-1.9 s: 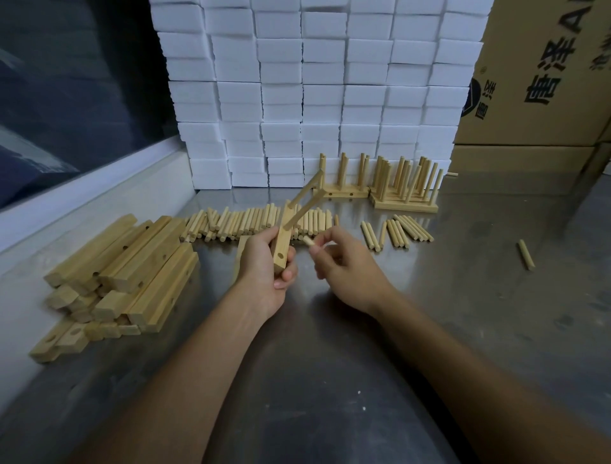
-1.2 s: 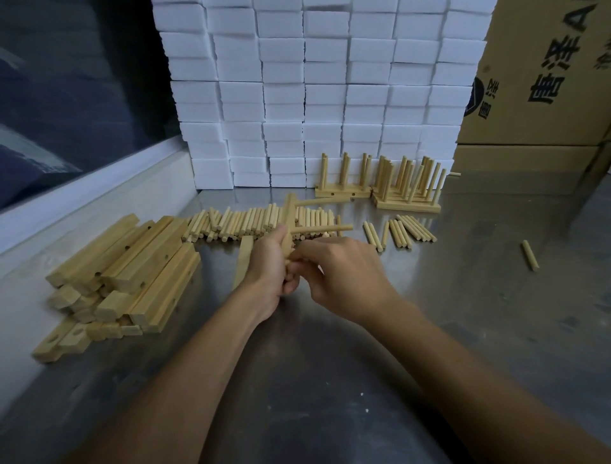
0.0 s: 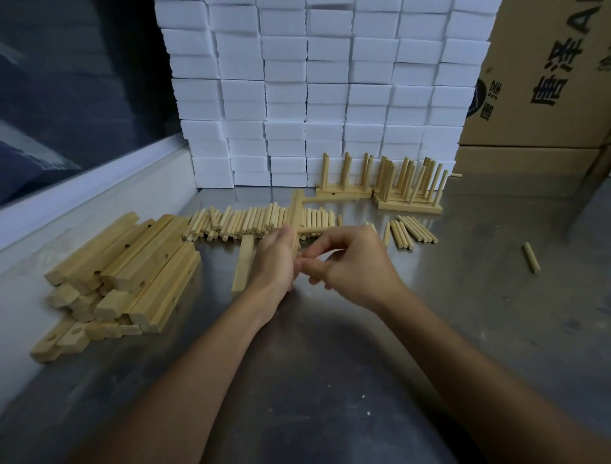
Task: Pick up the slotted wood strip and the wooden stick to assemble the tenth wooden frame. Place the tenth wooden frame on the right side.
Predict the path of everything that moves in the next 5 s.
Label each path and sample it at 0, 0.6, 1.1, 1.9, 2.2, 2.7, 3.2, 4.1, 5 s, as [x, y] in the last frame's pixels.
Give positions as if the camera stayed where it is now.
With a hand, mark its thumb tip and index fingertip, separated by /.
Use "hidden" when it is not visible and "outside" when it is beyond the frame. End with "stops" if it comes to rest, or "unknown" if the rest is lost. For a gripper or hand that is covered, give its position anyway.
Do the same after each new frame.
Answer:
wooden strip with two pegs fitted: [293, 226] [295, 231] [296, 242] [301, 239] [309, 240] [342, 208] [341, 203] [346, 198] [346, 198]
pale wooden dowel: [330, 250] [344, 227] [343, 218] [356, 211] [364, 214] [385, 184] [366, 177] stops
wooden strip with three holes: [243, 263] [243, 263] [243, 263] [243, 263] [243, 263] [243, 263] [243, 263] [243, 263] [278, 248]
left hand: [284, 222]/[303, 239] [303, 230]/[312, 233] [314, 241]/[313, 232] [318, 244]/[325, 237] [321, 246]/[336, 239] [291, 252]/[299, 256] [304, 244]/[296, 250] [303, 245]/[296, 251] [260, 251]/[250, 236]
right hand: [298, 261]/[308, 263] [330, 228]/[338, 229] [337, 224]/[352, 226] [324, 246]/[308, 233] [324, 247]/[311, 232] [346, 208]/[340, 204] [347, 198]/[344, 198] [346, 193]/[344, 200] [373, 241]/[374, 240]

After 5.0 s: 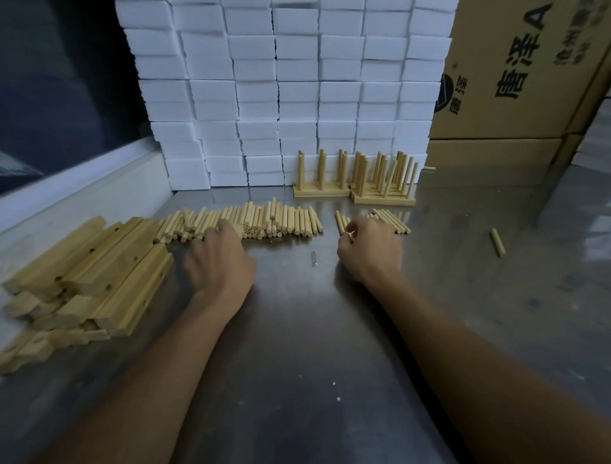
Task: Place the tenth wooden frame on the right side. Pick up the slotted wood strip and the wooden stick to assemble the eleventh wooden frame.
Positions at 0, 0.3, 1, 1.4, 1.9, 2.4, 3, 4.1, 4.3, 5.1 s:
wooden strip with three holes: [249, 245] [261, 239] [272, 245] [280, 245] [277, 253] [278, 258] [283, 265] [283, 255] [286, 256] [262, 252]
wooden dowel: hidden hidden [354, 227] [346, 231] [313, 224] [309, 227] [315, 236] [314, 221] [315, 223] [298, 215]
left hand: [235, 249]/[224, 234] [258, 223]/[259, 214] [272, 222]/[288, 228] [286, 224]/[294, 217] [288, 232]/[303, 221] [293, 235]/[300, 222] [299, 244]/[310, 227] [298, 231]/[304, 207] [300, 234]/[304, 209] [266, 229]/[276, 224]
right hand: [347, 234]/[349, 233] [338, 238]/[348, 242] [341, 242]/[358, 250] [348, 230]/[353, 235] [313, 224]/[311, 218] [312, 226]/[313, 225] [315, 235]/[322, 247] [319, 220]/[317, 227] [320, 220]/[317, 230] [342, 234]/[351, 247]

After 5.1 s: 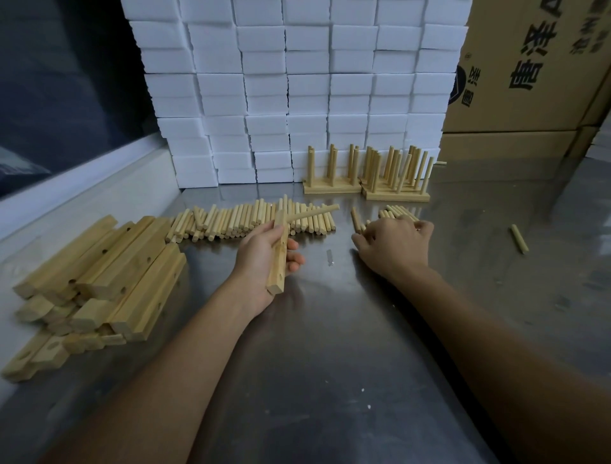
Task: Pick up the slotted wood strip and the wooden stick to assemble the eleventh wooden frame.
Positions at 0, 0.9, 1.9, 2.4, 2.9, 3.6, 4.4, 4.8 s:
wooden strip with three holes: [279, 252] [274, 249] [288, 244] [292, 247] [298, 244] [276, 246] [269, 242] [268, 243]
wooden dowel: [313, 212] [300, 196] [330, 210] [334, 215] [341, 216] [306, 202] [287, 195] [289, 196]
wooden dowel: hidden [293, 246] [302, 241] [304, 244] [307, 247] [309, 231] [296, 217] [296, 219]
wooden dowel: hidden [375, 239] [375, 239] [375, 239] [375, 239] [374, 236] [312, 241] [293, 260]
left hand: [280, 228]/[291, 222] [276, 221]/[293, 229] [291, 216]/[301, 207] [295, 220]/[298, 210] [299, 220]/[299, 200] [274, 218]/[280, 210] [260, 220]/[273, 222] [262, 218]/[277, 222]
right hand: [358, 232]/[366, 245] [292, 243]/[288, 238] [306, 236]/[303, 249] [307, 238]/[307, 254] [312, 239]/[310, 262] [366, 244]/[373, 234] [316, 232]/[320, 245] [289, 251]/[302, 255]

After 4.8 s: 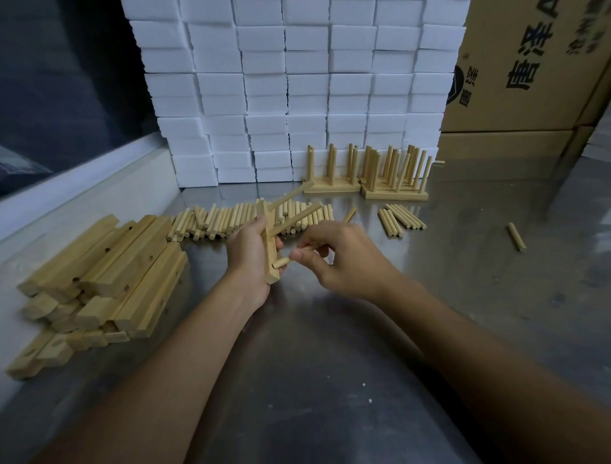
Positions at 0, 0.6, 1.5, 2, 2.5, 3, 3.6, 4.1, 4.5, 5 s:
wooden strip with three holes: [268, 241] [268, 240] [269, 240] [271, 231] [276, 231] [284, 229] [312, 229] [334, 199] [333, 193] [331, 193]
wooden dowel: [289, 195] [292, 201] [298, 201] [302, 195] [304, 194] [273, 185] [297, 187] [311, 169] stops
wooden dowel: [297, 217] [298, 226] [301, 228] [305, 227] [309, 229] [306, 203] [331, 197] [340, 170] [336, 168] [332, 169]
wooden dowel: [294, 257] [291, 263] [286, 266] [293, 266] [296, 269] [335, 226] [363, 204] [368, 171] [362, 164] [352, 167]
left hand: [262, 216]/[277, 221] [263, 218]/[274, 222] [263, 215]/[274, 217] [267, 205]/[273, 198] [270, 206]/[263, 189] [276, 221]/[280, 219] [308, 230]/[305, 222] [287, 241]/[289, 246] stops
right hand: [290, 249]/[303, 253] [291, 249]/[304, 264] [282, 255]/[300, 275] [291, 252]/[303, 277] [292, 259]/[299, 283] [323, 225]/[322, 221] [324, 238]/[310, 222] [344, 208]/[333, 197] [342, 191]/[335, 191] [340, 195]/[336, 193]

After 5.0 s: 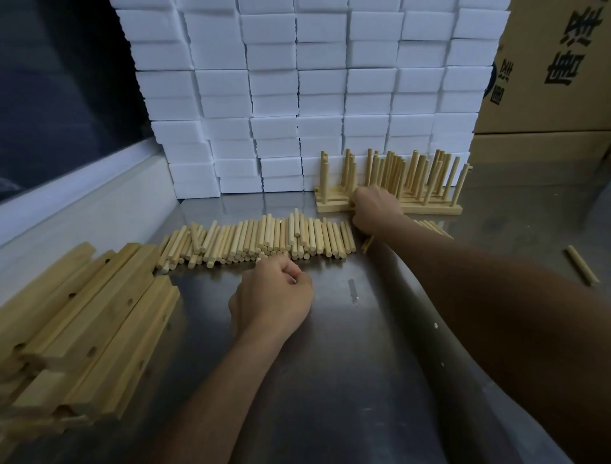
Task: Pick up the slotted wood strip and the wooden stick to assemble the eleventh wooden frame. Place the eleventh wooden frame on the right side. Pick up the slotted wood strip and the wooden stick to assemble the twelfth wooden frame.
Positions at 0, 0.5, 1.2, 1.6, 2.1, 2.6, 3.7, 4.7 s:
wooden strip with three holes: [99, 302] [99, 302] [99, 302] [95, 312] [99, 308] [265, 306] [281, 305] [287, 292]
darker wooden dowel: [368, 243] [368, 243] [368, 243] [368, 243] [368, 243] [375, 237] [372, 251] [349, 242]
left hand: [298, 273]/[301, 279] [302, 273]/[302, 281] [284, 272]/[285, 285] [204, 279]/[189, 262] [170, 267]/[173, 249] [260, 251]/[253, 226] [284, 254]/[306, 264] [294, 253]/[309, 249]
right hand: [360, 208]/[355, 206] [362, 208]/[359, 212] [377, 253]/[370, 255] [375, 255]/[368, 255] [374, 256]/[366, 255] [367, 257]/[363, 247] [376, 258]/[386, 269] [355, 241]/[350, 246]

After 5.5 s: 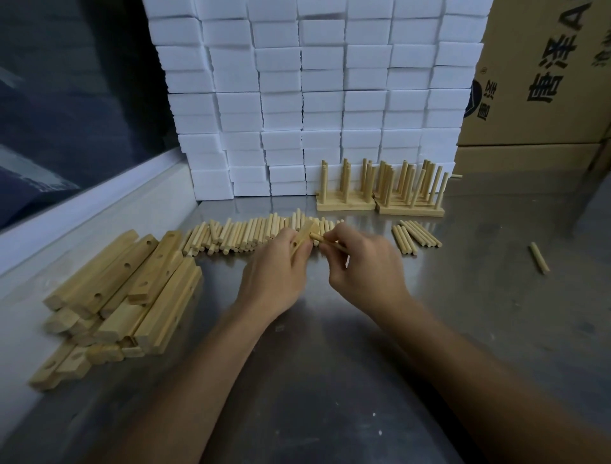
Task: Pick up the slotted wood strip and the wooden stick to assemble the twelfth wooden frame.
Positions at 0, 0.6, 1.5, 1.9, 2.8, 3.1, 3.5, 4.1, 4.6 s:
wooden strip with three holes: [293, 251] [300, 247] [309, 248] [317, 249] [289, 268] [286, 262] [286, 259] [290, 245] [303, 242]
darker wooden dowel: [330, 244] [325, 244] [327, 249] [341, 240] [323, 222] [308, 212] [300, 202] [305, 190] [341, 205]
wooden dowel: hidden hidden hidden hidden [379, 245] [368, 255] [375, 239] [357, 226] [320, 247]
left hand: [307, 239]/[300, 252] [310, 244]/[298, 253] [315, 248]/[308, 251] [327, 247]/[323, 238] [297, 244]/[301, 245] [284, 244]/[294, 242] [286, 253]/[293, 243] [290, 244]/[298, 247] [303, 244]/[314, 254]
right hand: [323, 244]/[329, 242] [326, 243]/[327, 258] [332, 253]/[325, 268] [345, 237]/[338, 255] [387, 258]/[385, 253] [369, 259]/[372, 253] [374, 243]/[371, 229] [355, 226]/[345, 233] [319, 245]/[325, 265]

